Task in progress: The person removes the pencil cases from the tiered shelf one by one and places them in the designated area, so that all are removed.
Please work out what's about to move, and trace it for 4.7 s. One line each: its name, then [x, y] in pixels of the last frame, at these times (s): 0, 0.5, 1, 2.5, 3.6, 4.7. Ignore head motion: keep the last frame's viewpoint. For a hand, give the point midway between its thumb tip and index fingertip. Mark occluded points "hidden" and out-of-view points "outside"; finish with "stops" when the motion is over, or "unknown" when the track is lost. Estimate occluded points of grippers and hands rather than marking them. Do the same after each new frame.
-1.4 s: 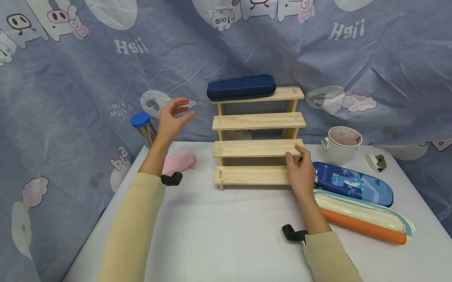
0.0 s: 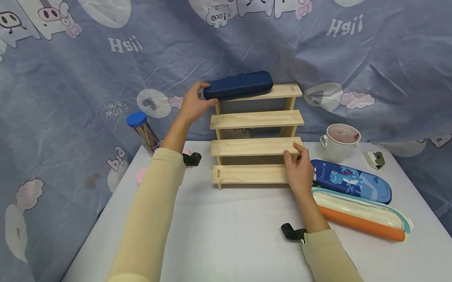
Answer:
navy blue pencil case: [238, 85] [239, 87] [238, 90] [224, 115] [211, 140] [199, 157]
left hand: [218, 92] [220, 97] [218, 101] [199, 126] [186, 151] [175, 172]

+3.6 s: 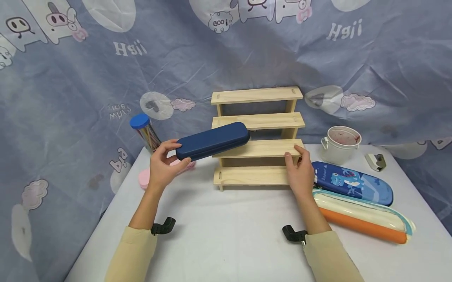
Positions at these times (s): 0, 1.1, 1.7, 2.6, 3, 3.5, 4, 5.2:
navy blue pencil case: [213, 141] [201, 159] [189, 168] [173, 181] [164, 185] [163, 189] stops
left hand: [189, 152] [177, 173] [165, 184] [150, 198] [143, 202] [143, 204] [146, 206] [144, 199]

